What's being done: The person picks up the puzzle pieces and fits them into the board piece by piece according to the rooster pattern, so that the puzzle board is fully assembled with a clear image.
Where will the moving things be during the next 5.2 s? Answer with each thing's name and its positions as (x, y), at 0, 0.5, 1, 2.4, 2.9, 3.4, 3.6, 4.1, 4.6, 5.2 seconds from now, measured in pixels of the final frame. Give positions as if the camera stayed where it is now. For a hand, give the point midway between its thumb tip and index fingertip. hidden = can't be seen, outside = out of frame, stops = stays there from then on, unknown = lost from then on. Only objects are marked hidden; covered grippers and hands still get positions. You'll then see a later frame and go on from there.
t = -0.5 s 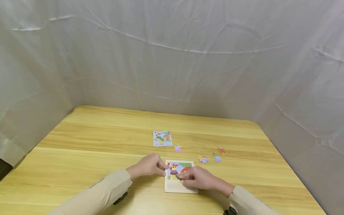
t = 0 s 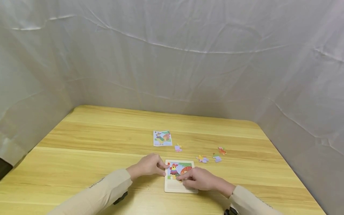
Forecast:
right hand: (180, 181) (181, 180) (185, 181) (216, 152) (225, 149) stops

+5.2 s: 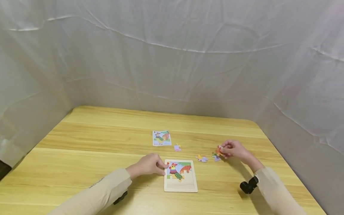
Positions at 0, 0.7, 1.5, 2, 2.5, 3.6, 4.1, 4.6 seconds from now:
red-orange rooster-tail puzzle piece: (220, 151) (211, 156) (196, 165) (190, 170) (188, 173) (186, 173) stops
right hand: (221, 149) (213, 154) (199, 164) (194, 170) (191, 172) (188, 172) stops

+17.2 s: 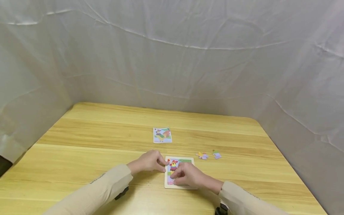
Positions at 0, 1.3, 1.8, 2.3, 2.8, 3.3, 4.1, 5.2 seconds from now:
yellow and lavender puzzle piece: (203, 156) (203, 156) (203, 156) (203, 156) (203, 156) (203, 156) (202, 157) (197, 167)
right hand: (173, 181) (172, 177) (176, 172) (192, 159) (206, 154) (206, 156) (206, 158) (200, 168)

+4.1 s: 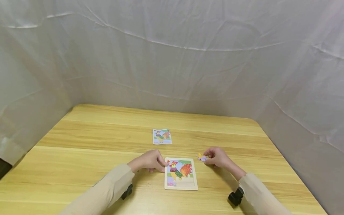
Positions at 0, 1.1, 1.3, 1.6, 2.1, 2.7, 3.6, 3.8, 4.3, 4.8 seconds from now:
yellow and lavender puzzle piece: (202, 158) (197, 167) (192, 173) (186, 178) (182, 180) (181, 180) (180, 180) stops
right hand: (205, 159) (200, 168) (196, 174) (190, 180) (186, 182) (186, 182) (179, 182) stops

